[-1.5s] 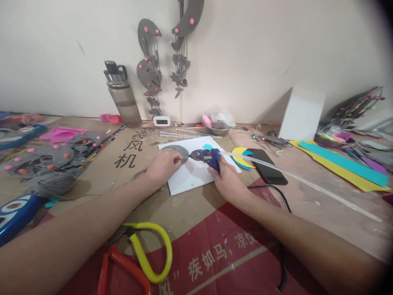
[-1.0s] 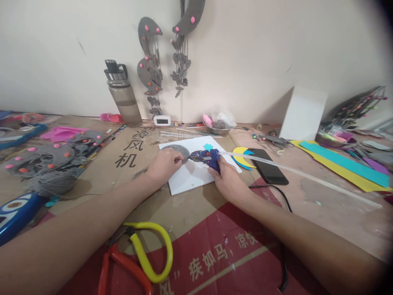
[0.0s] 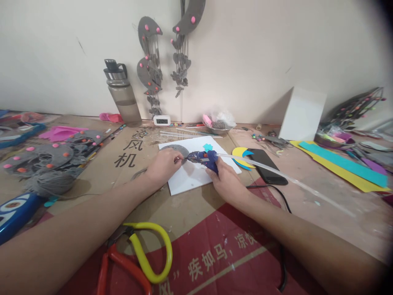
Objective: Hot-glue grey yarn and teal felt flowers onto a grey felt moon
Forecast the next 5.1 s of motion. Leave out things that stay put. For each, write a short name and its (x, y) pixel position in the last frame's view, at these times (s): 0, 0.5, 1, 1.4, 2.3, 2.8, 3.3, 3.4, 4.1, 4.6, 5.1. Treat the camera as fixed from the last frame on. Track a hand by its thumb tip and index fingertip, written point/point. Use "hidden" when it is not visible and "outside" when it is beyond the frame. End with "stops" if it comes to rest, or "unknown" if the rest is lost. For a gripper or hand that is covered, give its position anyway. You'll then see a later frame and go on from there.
blue hot glue gun: (205, 158) (206, 157) (208, 156) (206, 158) (206, 158) (202, 164) (201, 166) (201, 168) (203, 164) stops
right hand: (209, 169)/(209, 160) (210, 168)/(210, 160) (211, 167)/(211, 156) (209, 169)/(209, 158) (210, 169)/(210, 160) (210, 172)/(207, 166) (212, 173)/(205, 167) (212, 174)/(205, 169) (213, 171)/(206, 165) stops

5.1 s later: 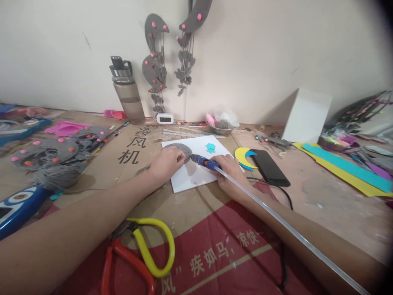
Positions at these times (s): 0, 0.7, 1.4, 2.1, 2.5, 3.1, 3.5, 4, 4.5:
right hand: (216, 169)/(210, 165) (215, 169)/(211, 165) (214, 169)/(210, 166) (213, 167)/(213, 156) (214, 166)/(213, 156) (215, 167)/(213, 161) (216, 171)/(210, 167) stops

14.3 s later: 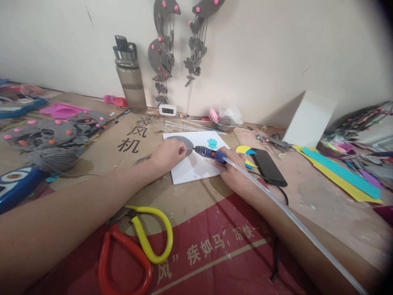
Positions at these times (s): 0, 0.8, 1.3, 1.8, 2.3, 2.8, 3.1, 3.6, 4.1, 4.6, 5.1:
blue hot glue gun: (211, 153) (209, 155) (210, 153) (210, 154) (208, 156) (208, 158) (207, 159) (210, 157) (215, 148) (227, 139) (225, 137)
left hand: (183, 152)/(184, 155) (183, 152)/(185, 155) (184, 152)/(184, 155) (183, 152)/(185, 155) (184, 152)/(185, 154) (184, 152)/(185, 155) (183, 152)/(185, 155) (184, 152)/(185, 155) (184, 153)/(187, 149) (185, 148)/(185, 142) (179, 146)/(180, 146)
right hand: (220, 162)/(216, 159) (220, 162)/(215, 160) (220, 162)/(215, 159) (220, 163)/(215, 159) (217, 162)/(214, 161) (218, 165)/(214, 162) (217, 164)/(214, 162) (219, 163)/(215, 161) (221, 159)/(220, 154) (226, 149)/(225, 144) (220, 148)/(219, 145)

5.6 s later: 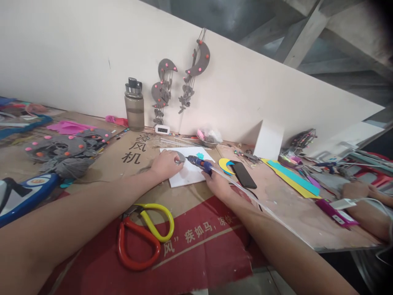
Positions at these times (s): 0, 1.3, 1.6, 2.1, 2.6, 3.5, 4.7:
grey felt moon: (180, 157) (181, 156) (181, 156) (181, 156) (181, 156) (179, 154) (158, 141)
left hand: (181, 163)/(179, 163) (181, 165)/(178, 163) (181, 165)/(178, 163) (182, 165)/(178, 163) (182, 164)/(178, 164) (179, 162)/(173, 165) (159, 144)/(157, 147)

